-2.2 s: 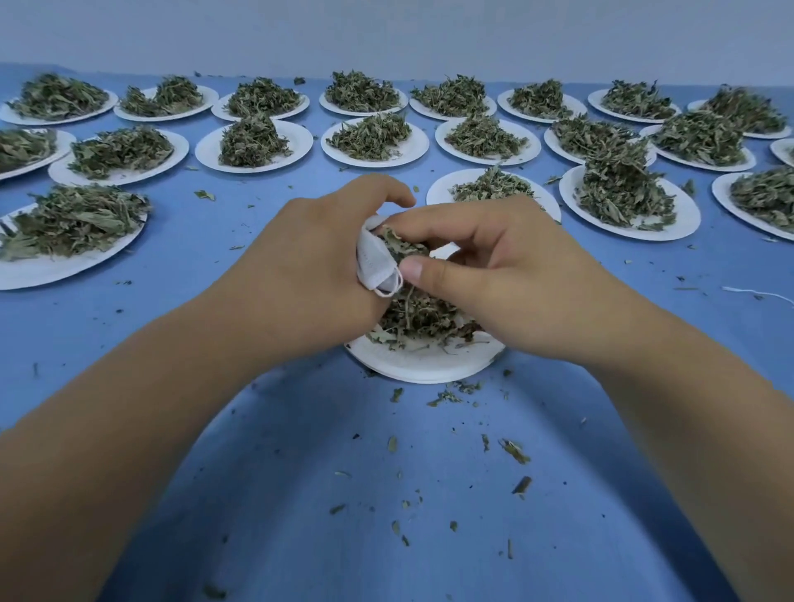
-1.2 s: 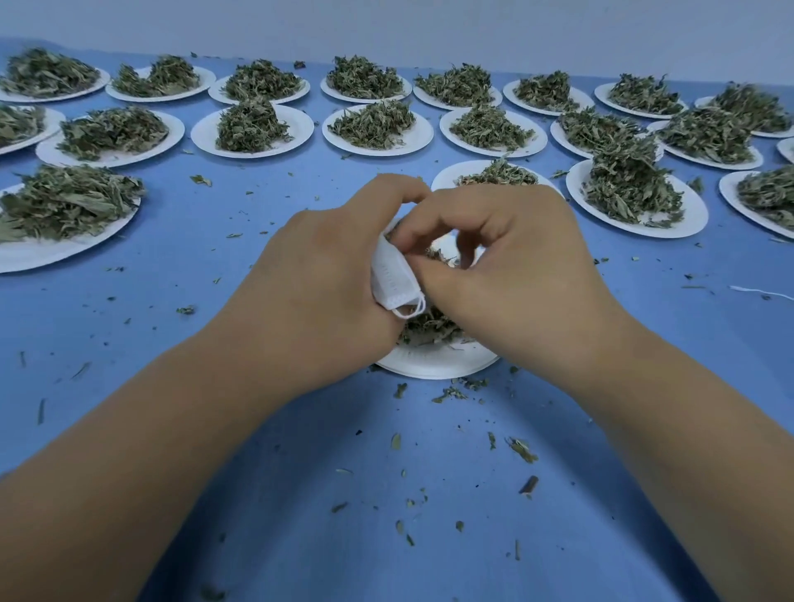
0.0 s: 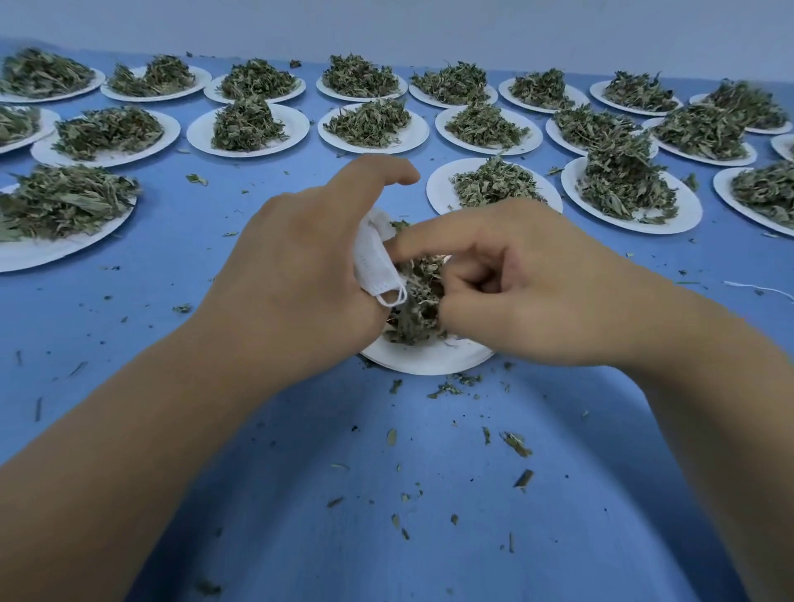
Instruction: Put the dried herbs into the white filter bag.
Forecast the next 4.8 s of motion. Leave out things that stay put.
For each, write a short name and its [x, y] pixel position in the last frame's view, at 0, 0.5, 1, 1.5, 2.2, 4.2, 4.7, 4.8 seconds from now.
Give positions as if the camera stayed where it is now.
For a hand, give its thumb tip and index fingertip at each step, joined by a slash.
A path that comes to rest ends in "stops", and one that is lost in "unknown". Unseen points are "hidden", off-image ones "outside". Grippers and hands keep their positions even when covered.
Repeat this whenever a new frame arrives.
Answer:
white filter bag: [375, 258] [370, 253] [373, 254] [363, 247] [383, 256] [358, 243] [351, 239] [349, 241]
left hand: [385, 280]/[419, 171] [386, 273]/[404, 158] [383, 278]/[410, 151] [383, 269]/[399, 149] [407, 265]/[380, 65] [378, 257]/[374, 70] [375, 249]/[372, 63] unknown
right hand: [448, 306]/[366, 286] [430, 225]/[419, 211] [396, 255]/[379, 254] [433, 279]/[366, 269] [448, 216]/[414, 208] [389, 238]/[359, 222] [355, 207]/[305, 243] unknown

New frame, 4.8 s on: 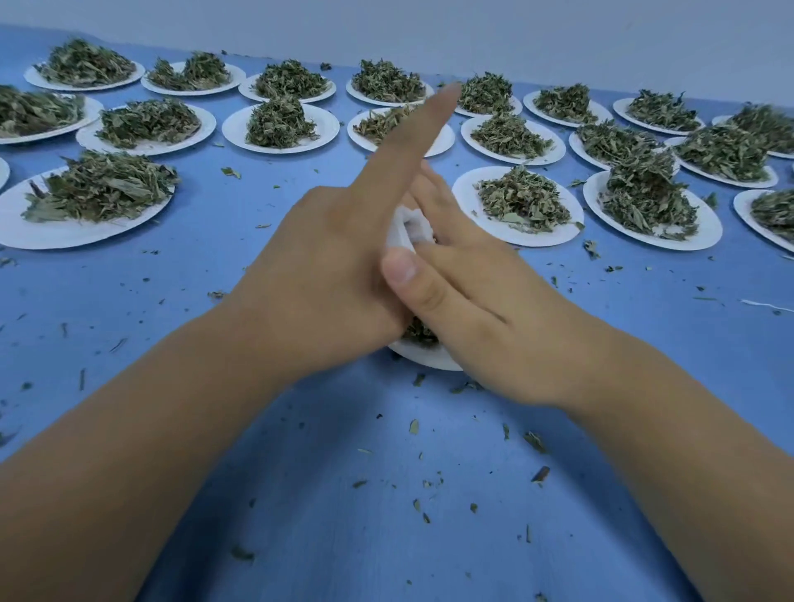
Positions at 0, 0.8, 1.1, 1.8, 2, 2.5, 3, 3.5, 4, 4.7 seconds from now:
white filter bag: [387, 237] [366, 252] [366, 248] [414, 269] [409, 268] [395, 277] [396, 272] [401, 287] [345, 225] [368, 261]
bunch of dried green herbs: [421, 331] [441, 305] [439, 275] [453, 255] [441, 246] [428, 266] [455, 262] [445, 243] [445, 243] [430, 319]

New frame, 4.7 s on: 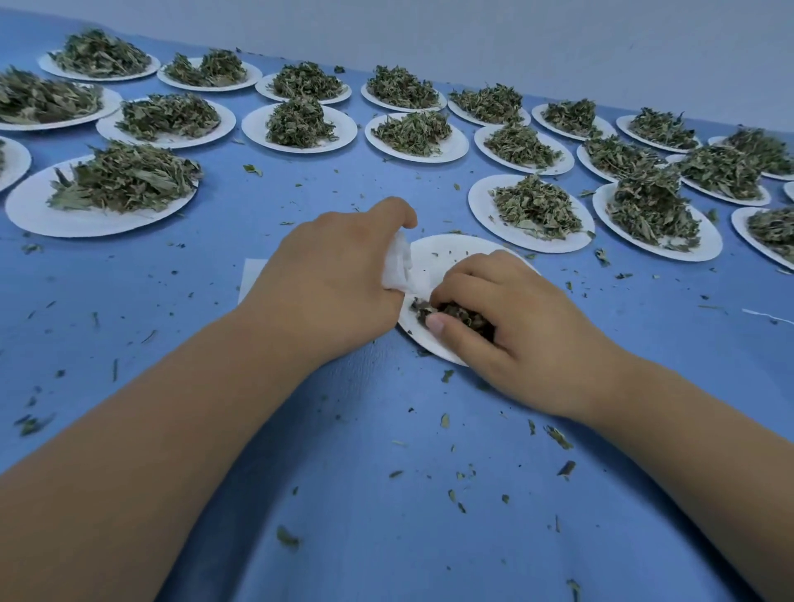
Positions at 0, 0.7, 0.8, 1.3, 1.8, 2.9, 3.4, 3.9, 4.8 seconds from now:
white filter bag: [397, 261] [410, 266] [414, 268] [417, 273] [415, 279] [386, 293] [445, 238] [446, 255] [457, 277]
bunch of dried green herbs: [457, 318] [465, 247] [473, 232] [462, 243] [456, 260] [468, 267] [503, 215] [483, 242] [540, 327]
left hand: [390, 275]/[409, 216] [410, 283]/[435, 201] [410, 285]/[435, 208] [434, 289]/[448, 176] [430, 297]/[446, 182] [409, 330]/[392, 283] [440, 260]/[422, 245] [474, 281]/[452, 262] [486, 296]/[469, 268]
right hand: [428, 317]/[430, 309] [420, 261]/[424, 260] [419, 247]/[433, 236] [416, 266]/[422, 247] [421, 287]/[437, 274] [431, 287]/[464, 258] [480, 240]/[487, 233] [476, 249]/[468, 268] [454, 280]/[442, 282]

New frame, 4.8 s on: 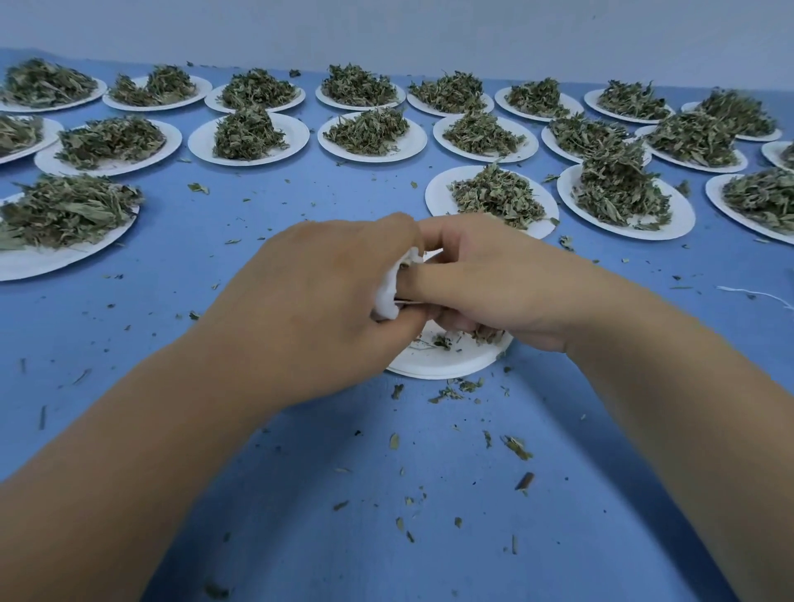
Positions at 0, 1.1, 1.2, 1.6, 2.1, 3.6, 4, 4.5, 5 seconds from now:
white filter bag: [391, 288] [366, 263] [364, 260] [384, 257] [360, 241] [364, 257] [385, 261] [379, 241] [416, 275]
bunch of dried green herbs: [486, 333] [480, 297] [468, 246] [439, 200] [406, 215] [385, 269] [400, 262] [399, 245] [418, 314]
left hand: [425, 305]/[403, 278] [365, 301]/[365, 245] [360, 294]/[361, 252] [406, 277]/[380, 265] [392, 255]/[367, 245] [396, 290]/[412, 165] [418, 308]/[447, 146] [415, 268]/[445, 45] [419, 282]/[499, 123]
right hand: [386, 292]/[384, 292] [387, 223]/[430, 241] [419, 183]/[446, 211] [450, 198]/[447, 160] [412, 244]/[390, 197] [392, 282]/[361, 255] [405, 265]/[409, 254] [421, 256]/[378, 239] [410, 279]/[413, 247]

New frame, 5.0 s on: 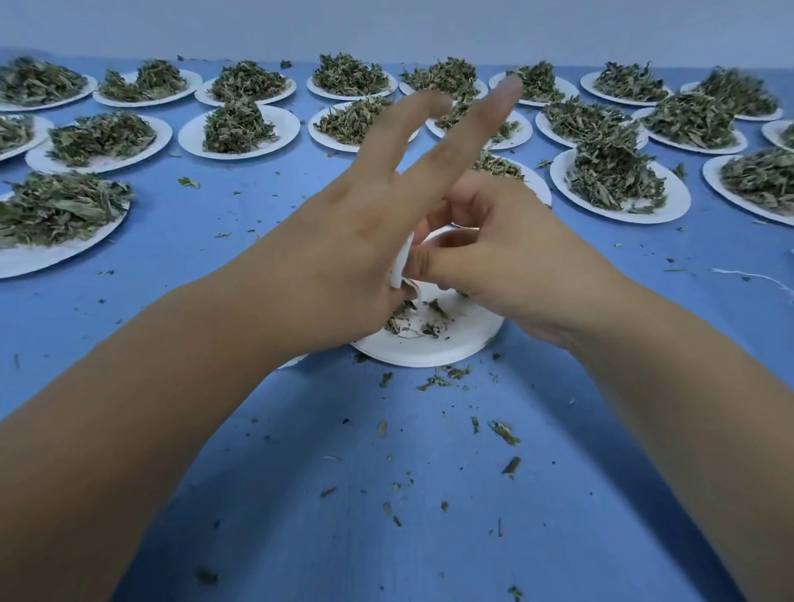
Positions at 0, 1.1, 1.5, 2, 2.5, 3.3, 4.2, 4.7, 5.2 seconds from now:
white filter bag: [401, 263] [387, 211] [400, 227] [399, 225] [377, 222] [389, 215] [405, 227] [375, 219] [379, 213]
left hand: [406, 271]/[479, 106] [432, 207]/[404, 146] [396, 225]/[380, 212] [373, 243]/[387, 231] [357, 209]/[329, 230] [368, 224]/[358, 232] [395, 211]/[362, 239] [345, 191]/[346, 184] [354, 193]/[354, 171]
right hand: [395, 268]/[397, 236] [407, 232]/[400, 200] [404, 231]/[407, 214] [405, 233]/[417, 222] [417, 273]/[398, 208] [397, 244]/[407, 230] [412, 235]/[428, 224] [408, 195]/[412, 209] [435, 219]/[379, 197]

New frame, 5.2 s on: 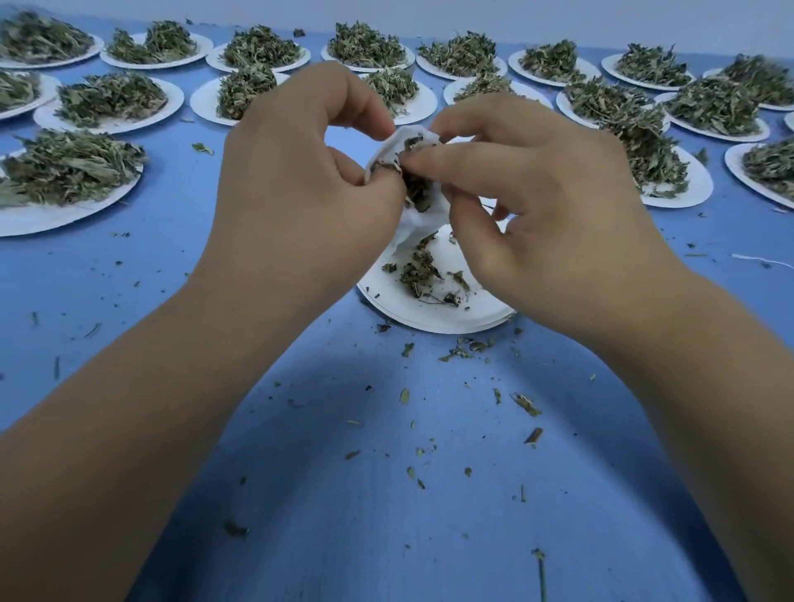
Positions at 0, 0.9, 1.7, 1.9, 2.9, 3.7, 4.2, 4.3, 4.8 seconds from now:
white filter bag: [412, 176] [401, 202] [401, 169] [420, 191] [445, 213] [415, 186] [388, 166] [375, 162] [318, 136]
bunch of dried green herbs: [424, 273] [424, 273] [424, 273] [424, 273] [424, 273] [424, 273] [424, 273] [424, 273] [408, 286]
left hand: [389, 153]/[390, 130] [360, 167]/[369, 142] [359, 133]/[378, 123] [390, 160]/[400, 154] [412, 212]/[455, 190] [396, 190]/[425, 159] [342, 139]/[375, 131] [331, 145]/[366, 120] [266, 104]/[302, 76]
right hand: [469, 185]/[412, 161] [430, 215]/[425, 214] [434, 194]/[428, 185] [427, 224]/[416, 211] [453, 273]/[445, 268] [453, 220]/[453, 236] [447, 254]/[425, 236] [439, 246]/[427, 225] [365, 314]/[380, 262]

